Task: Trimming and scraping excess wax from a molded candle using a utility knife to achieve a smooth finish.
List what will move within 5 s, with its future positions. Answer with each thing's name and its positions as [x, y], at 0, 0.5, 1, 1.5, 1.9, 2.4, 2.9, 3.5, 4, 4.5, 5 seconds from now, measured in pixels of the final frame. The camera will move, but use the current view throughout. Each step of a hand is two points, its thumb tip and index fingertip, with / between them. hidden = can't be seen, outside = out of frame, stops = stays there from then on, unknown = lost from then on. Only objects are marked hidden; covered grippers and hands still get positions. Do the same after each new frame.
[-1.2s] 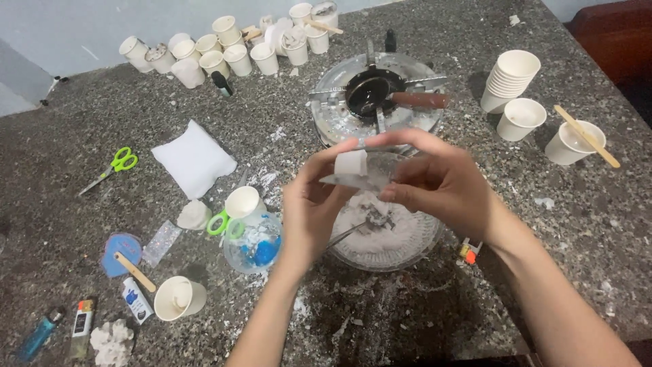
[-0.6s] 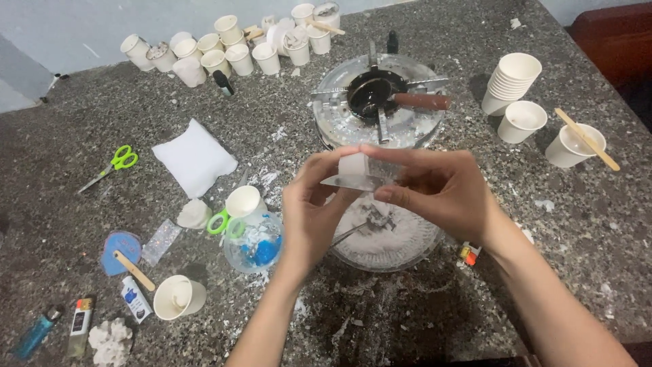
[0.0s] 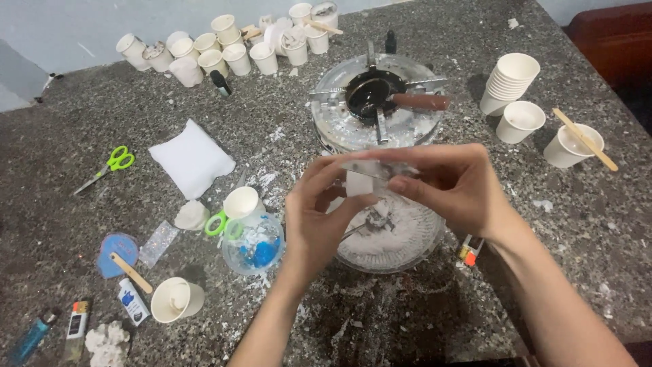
small white wax candle: [359, 180] [350, 171] [353, 174] [355, 179] [358, 188] [338, 168] [263, 140] [331, 163] [343, 163] [353, 163] [351, 163]
knife with yellow handle: [392, 170] [383, 185] [380, 187] [380, 185] [388, 172] [382, 176] [411, 138] [382, 164] [380, 171] [378, 178] [379, 180]
left hand: [373, 193]/[365, 159] [359, 190]/[350, 148] [365, 193]/[353, 152] [367, 193]/[357, 155] [372, 195]/[360, 161] [355, 183]/[343, 147] [273, 146]/[252, 119] [351, 175]/[336, 140] [353, 181]/[341, 129] [348, 176]/[349, 135] [348, 180]/[345, 137]
right hand: [388, 188]/[373, 161] [382, 201]/[364, 149] [381, 200]/[366, 158] [381, 196]/[366, 159] [385, 191]/[370, 167] [380, 188]/[369, 132] [404, 152]/[390, 122] [383, 181]/[367, 150] [370, 188]/[362, 149] [374, 187]/[365, 144] [371, 195]/[362, 144]

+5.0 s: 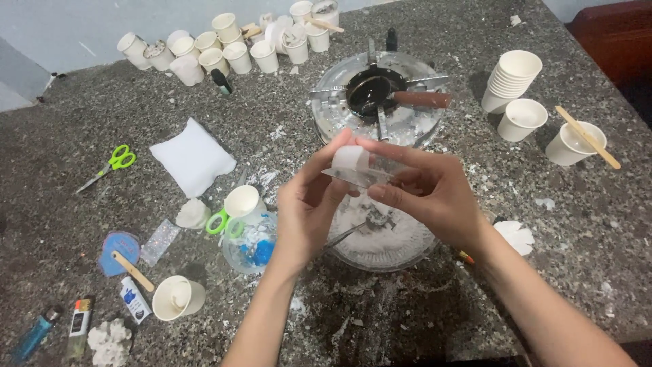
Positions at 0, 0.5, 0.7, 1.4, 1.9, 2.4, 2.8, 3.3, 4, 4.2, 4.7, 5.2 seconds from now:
small white wax candle: [350, 162] [352, 163] [353, 165] [351, 174] [338, 164] [349, 164] [352, 169] [352, 175] [314, 153] [320, 153] [327, 154] [322, 151]
knife with yellow handle: [379, 179] [380, 178] [380, 178] [383, 173] [374, 172] [374, 174] [378, 181] [381, 178] [394, 154] [393, 166] [424, 147] [405, 165]
left hand: [348, 179]/[344, 136] [356, 181]/[348, 139] [355, 184]/[348, 139] [349, 190]/[353, 151] [305, 159]/[338, 137] [341, 172]/[347, 138] [345, 181]/[343, 139] [344, 183]/[346, 151] [282, 150]/[308, 129] [291, 152]/[316, 130] [298, 153]/[322, 132] [296, 154]/[320, 146]
right hand: [371, 194]/[361, 143] [372, 190]/[365, 148] [373, 190]/[366, 150] [384, 181]/[368, 155] [375, 180]/[361, 144] [373, 184]/[363, 142] [377, 190]/[362, 156] [381, 188]/[368, 158] [391, 161]/[366, 139] [391, 156]/[358, 172] [436, 126]/[424, 142] [415, 138]/[410, 157]

